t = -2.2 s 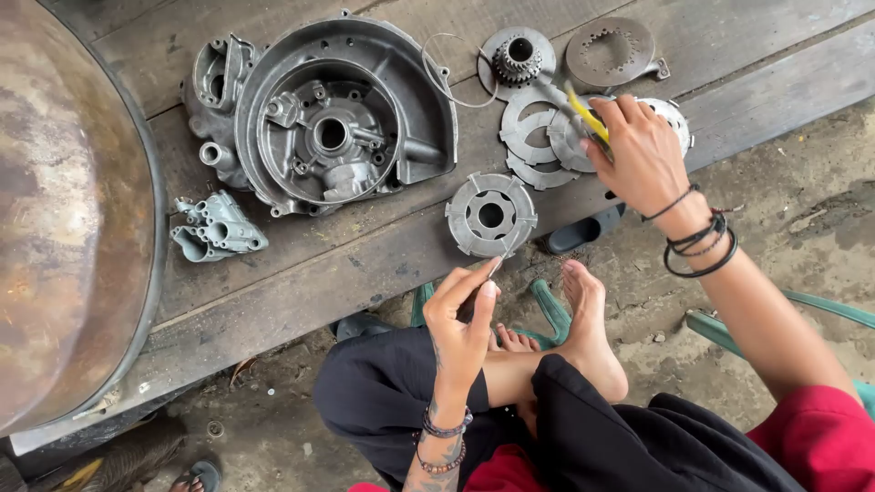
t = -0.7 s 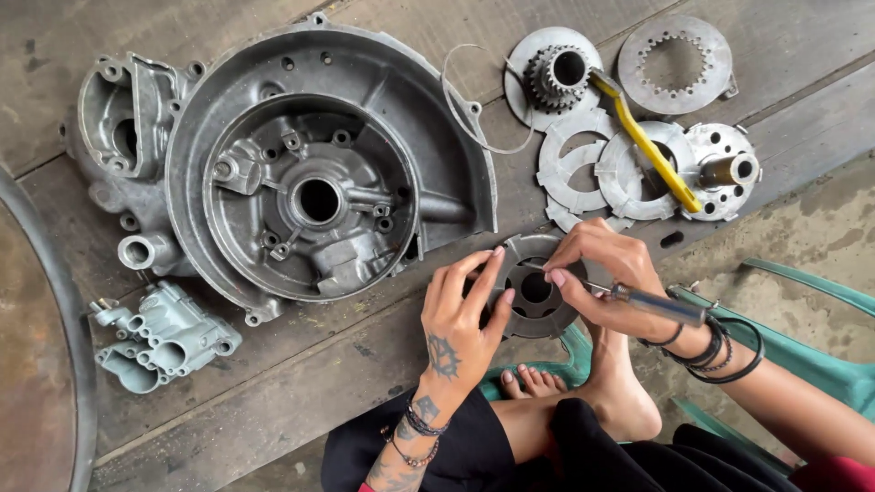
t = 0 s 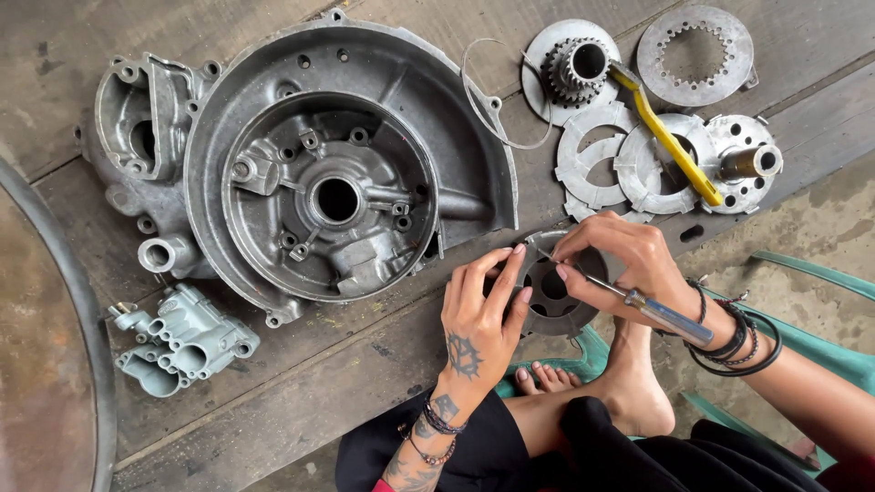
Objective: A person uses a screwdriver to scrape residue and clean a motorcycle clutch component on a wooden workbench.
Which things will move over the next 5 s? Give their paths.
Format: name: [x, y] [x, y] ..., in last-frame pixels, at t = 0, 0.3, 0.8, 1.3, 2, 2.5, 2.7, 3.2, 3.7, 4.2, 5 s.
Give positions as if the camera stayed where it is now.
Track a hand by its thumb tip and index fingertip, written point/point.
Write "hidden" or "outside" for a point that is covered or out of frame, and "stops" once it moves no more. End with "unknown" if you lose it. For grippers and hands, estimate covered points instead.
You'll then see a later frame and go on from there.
blue-handled screwdriver: [636, 299] [633, 302] [635, 295] [621, 305] [624, 315] [616, 298] [620, 311] [615, 306] [617, 313] [610, 304] [620, 317]
right hand: [557, 267]/[558, 266] [555, 268]/[565, 270] [556, 261]/[563, 265] [550, 259]/[560, 265] [555, 266]/[565, 272] [549, 252]/[558, 254] [552, 262]/[560, 265] [553, 257]/[558, 260] [550, 262]/[559, 264] [548, 251]/[554, 255] [551, 267]/[559, 268]

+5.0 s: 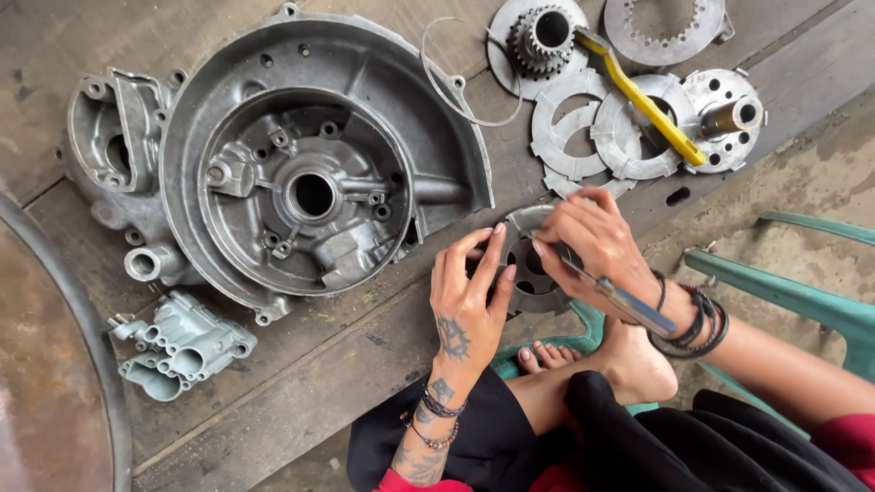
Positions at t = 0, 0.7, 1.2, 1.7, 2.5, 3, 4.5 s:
blue-handled screwdriver: [606, 286] [632, 249] [676, 240] [542, 171] [517, 131] [577, 128] [607, 271]
tabbed metal clutch plate ring: [536, 261] [531, 259] [522, 272] [526, 267] [530, 270] stops
left hand: [512, 260]/[504, 226] [503, 261]/[499, 225] [483, 278]/[481, 240] [501, 264]/[474, 244] [504, 267]/[495, 236] [505, 266]/[496, 242] [506, 265]/[501, 235]
right hand: [534, 243]/[543, 243] [554, 208]/[555, 211] [596, 222]/[582, 219] [567, 244]/[545, 233] [554, 106]/[542, 98] [611, 114]/[602, 111] [531, 248]/[533, 241]

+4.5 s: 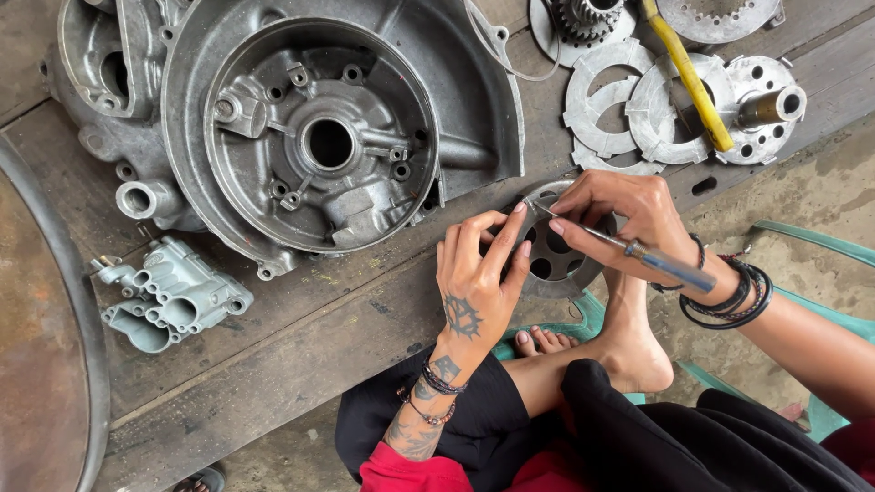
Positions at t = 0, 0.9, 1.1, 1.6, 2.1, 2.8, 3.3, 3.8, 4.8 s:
blue-handled screwdriver: [636, 250] [646, 227] [649, 229] [640, 226] [611, 206] [608, 203] [605, 204] [596, 199] [600, 213]
left hand: [526, 238]/[525, 206] [526, 238]/[526, 207] [526, 238]/[526, 207] [524, 234]/[526, 205] [521, 226]/[523, 199] [526, 237]/[527, 211] outside outside outside
right hand: [555, 223]/[557, 215] [555, 211]/[559, 214] [556, 211]/[562, 217] [554, 206]/[560, 209] [555, 193]/[559, 201] [545, 197]/[559, 202] [545, 205]/[562, 213] [543, 204]/[560, 209] [543, 215]/[558, 220]

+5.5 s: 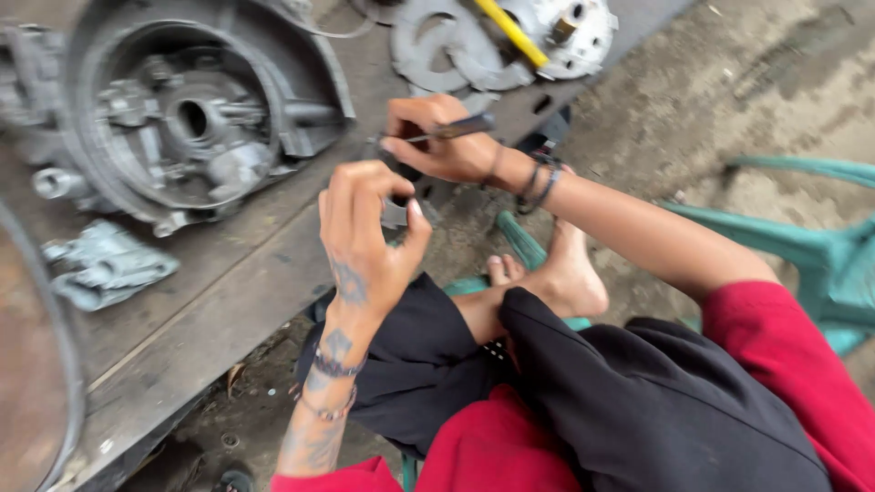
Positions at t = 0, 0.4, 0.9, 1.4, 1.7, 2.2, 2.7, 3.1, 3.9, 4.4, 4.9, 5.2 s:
blue-handled screwdriver: [442, 133] [451, 127] [429, 104] [428, 140] [454, 128] [475, 146] [473, 157] [467, 145] [462, 174] [519, 138] [472, 180] [462, 190]
tabbed metal clutch plate ring: [406, 189] [410, 180] [420, 174] [423, 171] [422, 171] [419, 179] stops
left hand: [404, 196]/[404, 196] [383, 167]/[365, 156] [385, 157]/[380, 138] [384, 155]/[382, 144] [385, 155]/[378, 135] [390, 163]/[381, 149] [387, 162]/[380, 148] [387, 162]/[380, 146] [390, 162]/[379, 141] [393, 196]/[365, 170] [382, 156]/[371, 158] [383, 150]/[378, 158]
right hand: [381, 140]/[403, 140] [390, 136]/[399, 138] [385, 114]/[405, 114] [391, 129]/[399, 125] [401, 137]/[409, 128] [412, 149]/[407, 142] [410, 154]/[407, 151] [411, 145]/[411, 144] [410, 155]/[415, 153] [447, 132]/[443, 128] [420, 170]/[417, 165] [414, 178]/[413, 166]

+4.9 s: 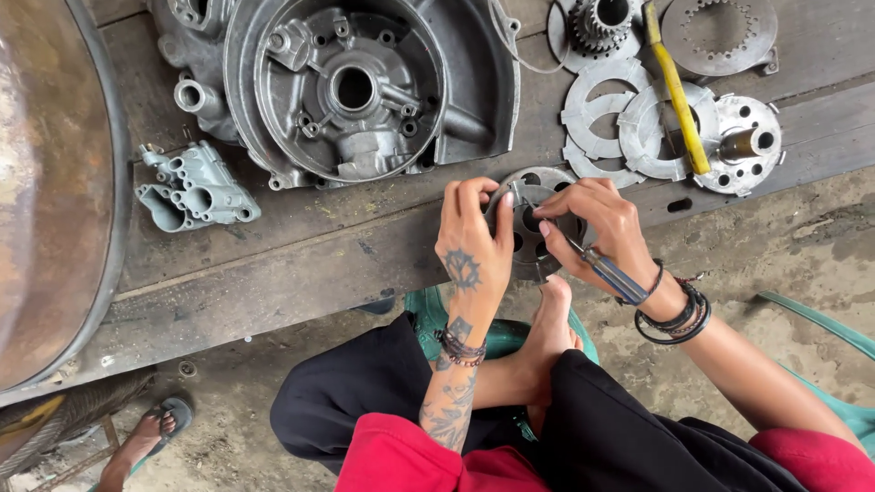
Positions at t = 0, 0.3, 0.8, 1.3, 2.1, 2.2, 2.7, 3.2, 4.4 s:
blue-handled screwdriver: [591, 257] [574, 261] [555, 260] [552, 264] [559, 271] [559, 264] [563, 272] [564, 255] [562, 268]
right hand: [540, 224]/[540, 218] [529, 228]/[534, 216] [523, 218]/[526, 211] [523, 220]/[525, 217] [526, 223]/[533, 222] [525, 217]/[532, 216] [533, 226]/[540, 227] [535, 208]/[539, 212] [536, 226]/[540, 227]

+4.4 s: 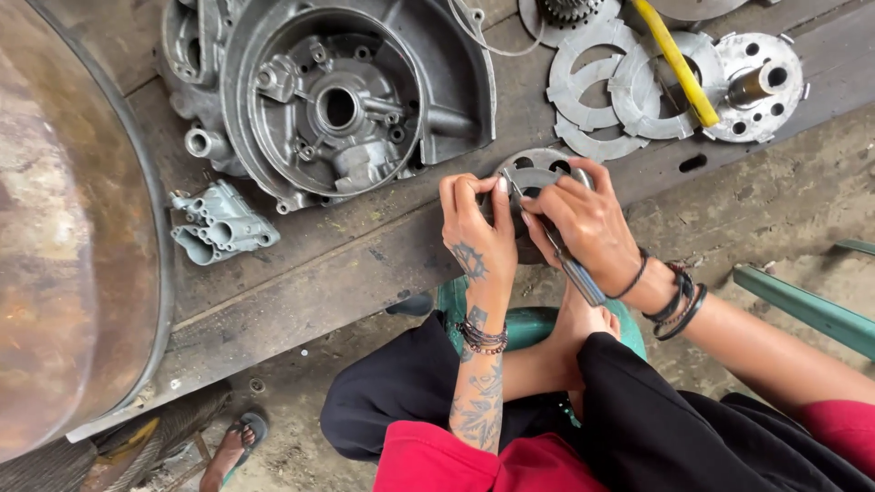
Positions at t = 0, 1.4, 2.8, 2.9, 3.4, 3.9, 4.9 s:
blue-handled screwdriver: [562, 250] [567, 245] [594, 245] [591, 244] [570, 239] [571, 245] [566, 231]
left hand: [501, 178]/[492, 194] [500, 178]/[492, 197] [496, 198]/[483, 183] [502, 188]/[490, 181] stops
right hand: [528, 212]/[533, 212] [535, 211]/[542, 214] [544, 221]/[541, 207] [542, 221]/[542, 209] [530, 206]/[538, 204] [532, 210]/[543, 212] [531, 200]/[543, 201]

